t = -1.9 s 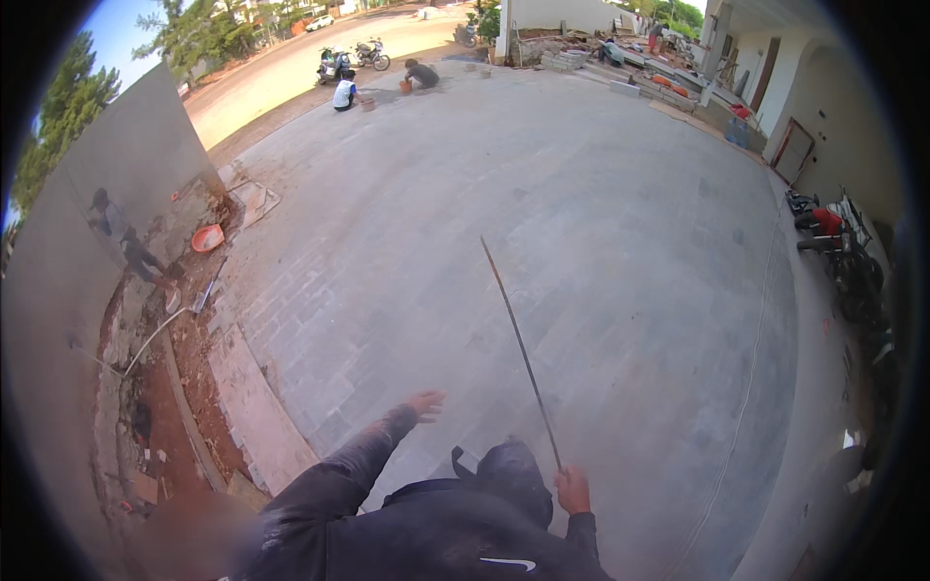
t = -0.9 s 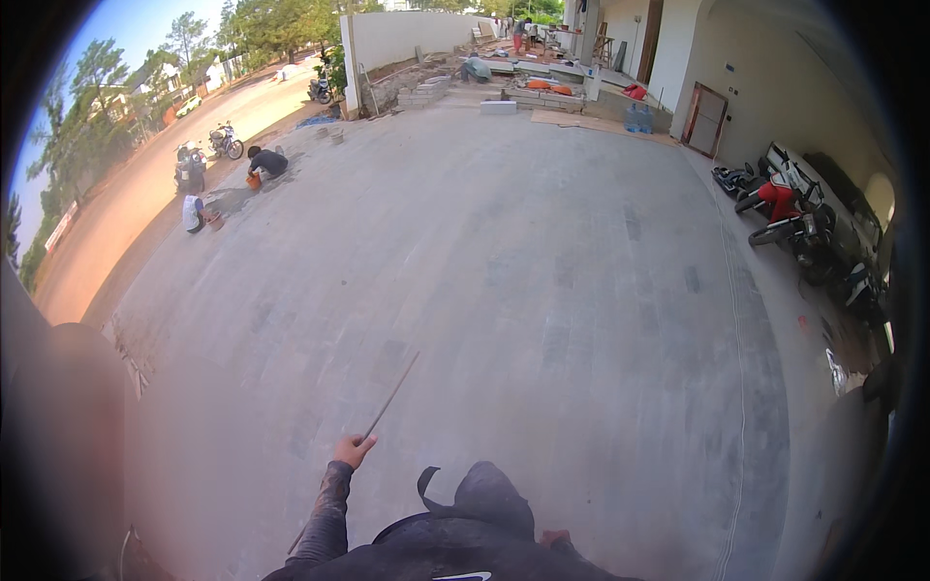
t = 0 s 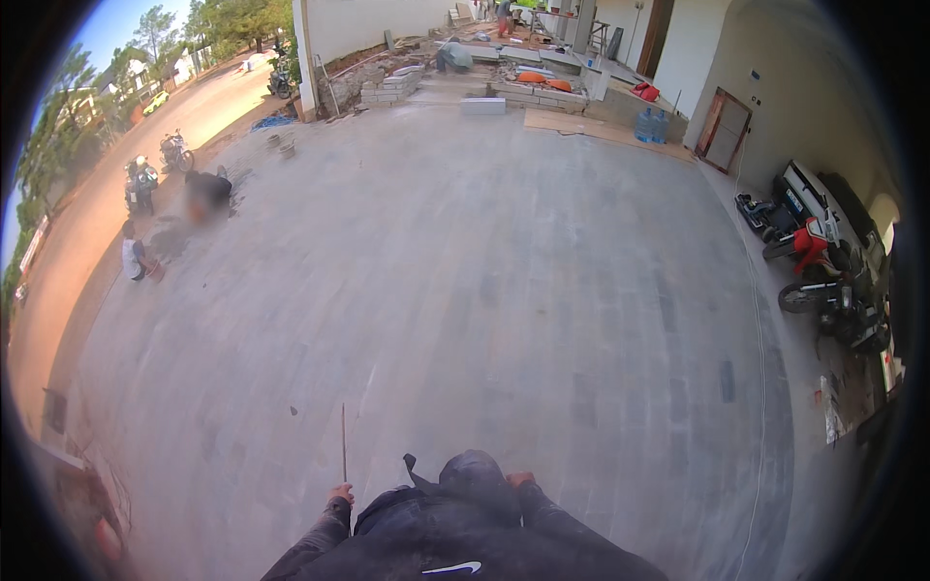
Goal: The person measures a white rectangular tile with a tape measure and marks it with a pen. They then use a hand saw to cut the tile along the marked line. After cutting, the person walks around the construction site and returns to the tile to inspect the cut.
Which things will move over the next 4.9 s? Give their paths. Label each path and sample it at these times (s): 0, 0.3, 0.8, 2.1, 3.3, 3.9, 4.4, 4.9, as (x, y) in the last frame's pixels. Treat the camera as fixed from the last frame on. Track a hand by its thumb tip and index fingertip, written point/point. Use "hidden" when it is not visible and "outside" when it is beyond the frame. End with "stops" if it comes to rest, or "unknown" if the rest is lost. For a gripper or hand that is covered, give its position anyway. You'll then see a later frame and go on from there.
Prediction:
thin metal rod: (344, 458) (321, 365) (354, 305) (374, 167) (375, 125) (387, 96) (390, 84) (408, 87)
left hand: (329, 493)/(332, 495) (318, 386)/(319, 393) (348, 318)/(344, 326) (380, 169)/(375, 176) (375, 126)/(373, 128) (389, 95)/(387, 97) (397, 85)/(396, 86) (386, 92)/(384, 94)
right hand: (481, 490)/(483, 491) (470, 450)/(474, 454) (455, 227)/(454, 231) (441, 166)/(443, 169) (419, 128)/(421, 131) (417, 97)/(417, 97) (405, 83)/(407, 85) (412, 88)/(412, 89)

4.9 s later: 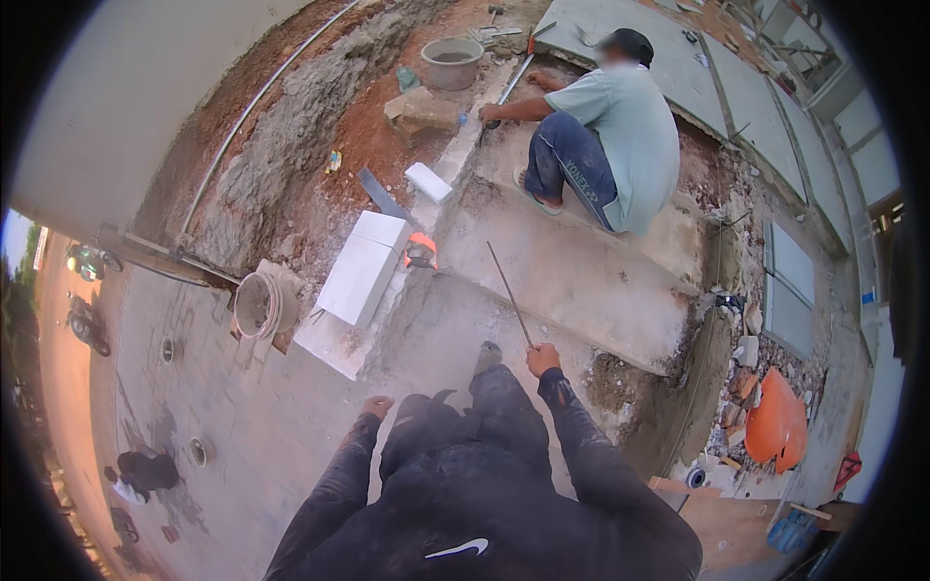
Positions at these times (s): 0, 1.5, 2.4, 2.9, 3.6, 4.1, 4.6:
thin metal rod: (513, 302) hidden hidden hidden hidden (463, 158) (476, 228)
left hand: (394, 398)/(390, 400) (362, 372)/(365, 377) (374, 364)/(376, 370) (372, 354)/(373, 360) (379, 364)/(383, 368) (381, 365)/(383, 370) (390, 365)/(395, 369)
right hand: (528, 348)/(530, 353) (496, 167)/(486, 167) (482, 140)/(478, 143) (492, 146)/(486, 151) (487, 152)/(483, 156) (480, 164)/(476, 167) (484, 266)/(486, 268)

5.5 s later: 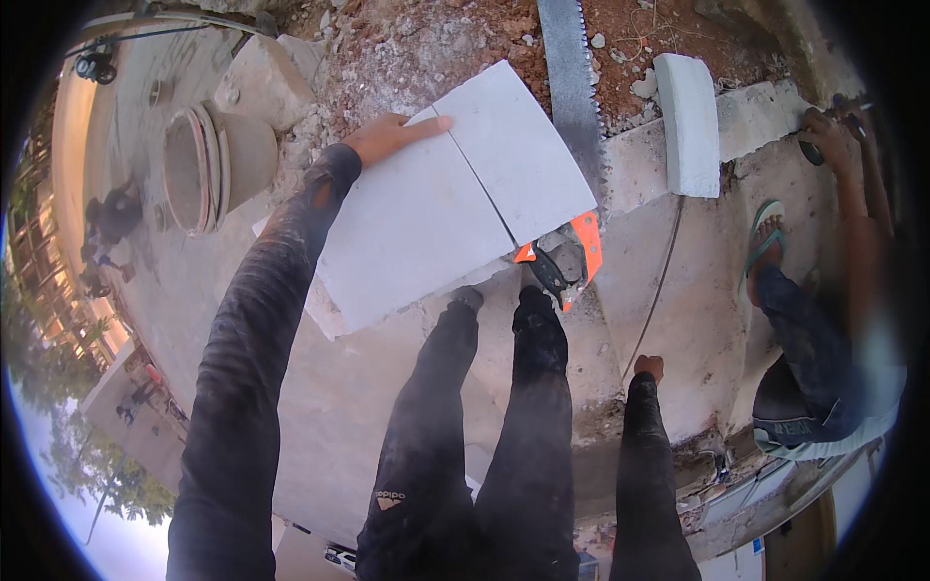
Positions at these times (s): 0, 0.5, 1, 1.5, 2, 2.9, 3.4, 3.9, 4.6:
thin metal rod: (661, 283) (590, 304) stops
large white block piece: (407, 232) (376, 270) (345, 282) (364, 325) (445, 366) (474, 336) (439, 358) (360, 318) (336, 296)
small white block piece: (516, 157) (513, 174) (499, 170) (481, 216) (424, 288) (426, 241) (522, 203) (502, 218) (459, 207)
left hand: (444, 127)/(418, 144) (447, 205)/(391, 162) (420, 239)/(359, 179) (395, 298)/(355, 242) (424, 348)/(408, 317) (449, 331)/(440, 313) (415, 351)/(403, 322) (361, 281)/(348, 260) (445, 266)/(373, 197)
right hand: (641, 353)/(646, 355) (521, 179)/(545, 86) (481, 157)/(491, 81) (436, 204)/(452, 112) (380, 300)/(379, 227) (361, 242)/(378, 198) (463, 100)/(452, 135) (527, 188)/(491, 180) (526, 232)/(488, 213)

